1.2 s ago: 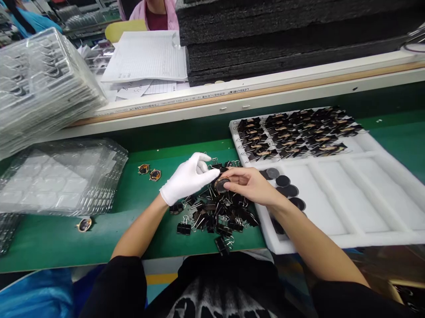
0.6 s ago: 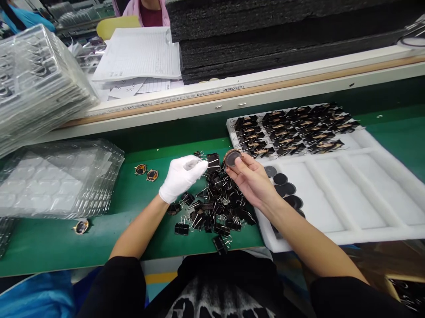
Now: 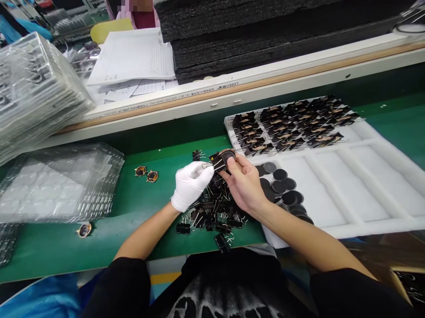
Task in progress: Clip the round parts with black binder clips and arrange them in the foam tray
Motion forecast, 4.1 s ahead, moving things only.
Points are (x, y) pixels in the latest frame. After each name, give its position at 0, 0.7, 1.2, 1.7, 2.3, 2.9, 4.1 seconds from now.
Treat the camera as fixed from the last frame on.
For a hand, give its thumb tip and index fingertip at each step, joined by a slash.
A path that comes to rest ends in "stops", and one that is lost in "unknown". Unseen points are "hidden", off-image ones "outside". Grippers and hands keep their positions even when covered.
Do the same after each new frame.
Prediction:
rose-gold watch case with dark disc: (226, 160) (225, 162) (215, 179) (230, 164) (228, 171) (225, 169) hidden
black binder clip: (217, 163) (229, 173) hidden hidden (238, 173) (238, 172) hidden
black binder clip: (197, 155) (197, 160) (212, 164) (211, 162) (217, 170) (216, 168) hidden
left hand: (213, 167)/(211, 167) (198, 154)/(192, 161) (208, 167)/(203, 163) (202, 165)/(199, 167) (209, 170)/(205, 171) (205, 156)/(215, 162) (200, 163)/(200, 155)
right hand: (228, 157)/(227, 154) (224, 158)/(220, 161) (213, 177)/(210, 175) (226, 164)/(224, 161) (223, 176)/(220, 171) (227, 173)/(222, 170) unknown

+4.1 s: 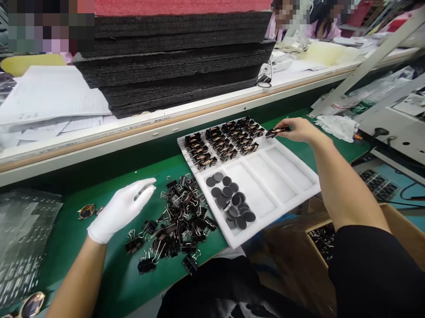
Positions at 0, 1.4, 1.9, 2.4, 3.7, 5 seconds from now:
rose-gold watch case: (100, 211) (100, 211) (100, 211) (109, 225) (146, 206) (159, 184)
dark round disc: hidden (228, 177) (167, 206) (172, 209) (139, 210) (152, 189)
black binder clip: hidden (150, 233) (150, 233) (150, 233) (150, 233) (144, 190)
left hand: (153, 191)/(155, 182) (104, 225)/(102, 208) (92, 233)/(92, 222) (111, 230)/(109, 230) (139, 212)/(143, 196) (137, 193)/(135, 211)

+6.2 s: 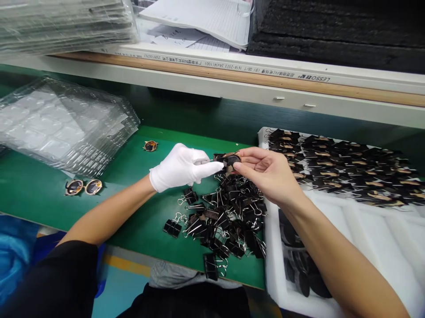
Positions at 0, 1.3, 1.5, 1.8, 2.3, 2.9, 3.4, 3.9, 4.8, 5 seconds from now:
rose-gold watch case: (232, 161) (229, 177) (234, 175) (233, 175) (243, 162) (240, 175) (229, 169) (230, 164) (372, 182) outside
dark round disc: (232, 161) (229, 178) (235, 176) (234, 177) (243, 163) hidden hidden hidden hidden hidden
black binder clip: (220, 163) hidden hidden hidden hidden (249, 178) (242, 169) (241, 160) (393, 185) outside
black binder clip: (190, 196) (221, 162) (224, 161) (225, 162) (220, 156) (229, 173) (217, 169) (221, 164) (356, 187) outside
left hand: (223, 167)/(205, 177) (223, 170)/(213, 172) (225, 167)/(216, 163) (224, 171)/(216, 163) (212, 154)/(204, 159) (221, 174)/(213, 169) (218, 157)/(221, 163) (217, 159)/(222, 157) (207, 145)/(209, 151) (208, 148)/(210, 152)
right hand: (231, 167)/(233, 158) (222, 182)/(217, 175) (228, 178)/(222, 168) (227, 178)/(223, 170) (232, 165)/(230, 164) (230, 181)/(235, 186) (225, 181)/(234, 137) (230, 161)/(229, 155) (375, 190)/(360, 179) outside

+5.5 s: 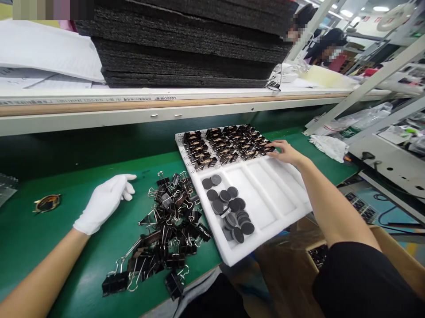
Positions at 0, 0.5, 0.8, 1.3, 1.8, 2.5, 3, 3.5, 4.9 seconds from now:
rose-gold watch case: (47, 203) (47, 203) (47, 203) (91, 211) (95, 219) (105, 214) (110, 208) (110, 230) (113, 200)
dark round disc: hidden hidden (223, 179) (116, 208) (93, 214) (104, 213) (108, 210) (107, 231) (111, 202)
black binder clip: (115, 283) (115, 283) (115, 283) (115, 283) (115, 283) (115, 283) (116, 291) (111, 212) (112, 209)
left hand: (127, 179)/(135, 180) (117, 195)/(99, 213) outside/(16, 206) (95, 214)/(88, 196) (90, 211)/(97, 205) (87, 213)/(106, 205) (114, 276)/(106, 271) (92, 219)/(98, 232) (98, 222)/(104, 231)
right hand: (266, 153)/(265, 148) (230, 194)/(226, 191) (220, 185)/(220, 180) (110, 212)/(116, 204) (95, 214)/(92, 211) (106, 215)/(102, 207) (99, 218)/(105, 210) (101, 240)/(110, 230) (97, 208)/(114, 197)

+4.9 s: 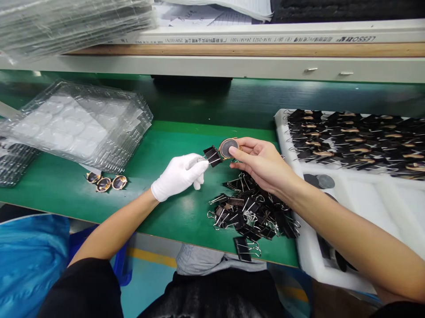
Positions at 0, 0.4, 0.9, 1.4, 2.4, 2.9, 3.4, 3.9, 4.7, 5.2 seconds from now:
rose-gold watch case: (228, 148) (225, 153) (246, 135) (250, 134) (229, 162) (235, 160) (232, 163) (222, 164) (252, 175) outside
dark round disc: (229, 148) (226, 153) (246, 135) (250, 135) (229, 162) (235, 161) hidden hidden hidden hidden
black binder clip: (212, 156) (215, 158) (242, 149) (248, 151) (234, 178) (239, 171) (245, 164) (254, 168) (271, 176) outside
black binder clip: hidden hidden hidden hidden (222, 149) (212, 155) (219, 168) (214, 163) (240, 177) outside
left hand: (210, 161)/(206, 171) (212, 163)/(209, 171) (257, 272)/(264, 262) (254, 258)/(269, 249) (220, 156)/(212, 143) (208, 157)/(193, 165) (215, 167)/(196, 179) (211, 150)/(221, 160) (217, 171)/(226, 155) (214, 148)/(213, 145)
right hand: (225, 148)/(226, 146) (221, 154)/(221, 150) (243, 131)/(242, 136) (248, 131)/(242, 135) (222, 165)/(218, 164) (227, 166)/(223, 162) (227, 173)/(223, 169) (231, 163)/(221, 170) (256, 184)/(249, 178) outside

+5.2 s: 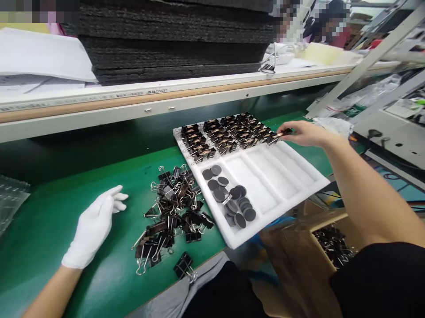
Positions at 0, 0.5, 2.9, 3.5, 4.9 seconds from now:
black binder clip: (286, 132) (282, 140) hidden hidden hidden
rose-gold watch case: hidden hidden (131, 204) (130, 200) (109, 179)
dark round disc: hidden hidden (179, 188) (129, 198) (109, 179)
left hand: (114, 195)/(121, 189) (114, 196)/(122, 189) (136, 210)/(132, 188) (130, 206)/(124, 184) (195, 291)/(203, 265)
right hand: (276, 137)/(276, 137) (277, 146)/(274, 142) (183, 185)/(179, 183) (130, 199)/(128, 195) (108, 187)/(111, 176)

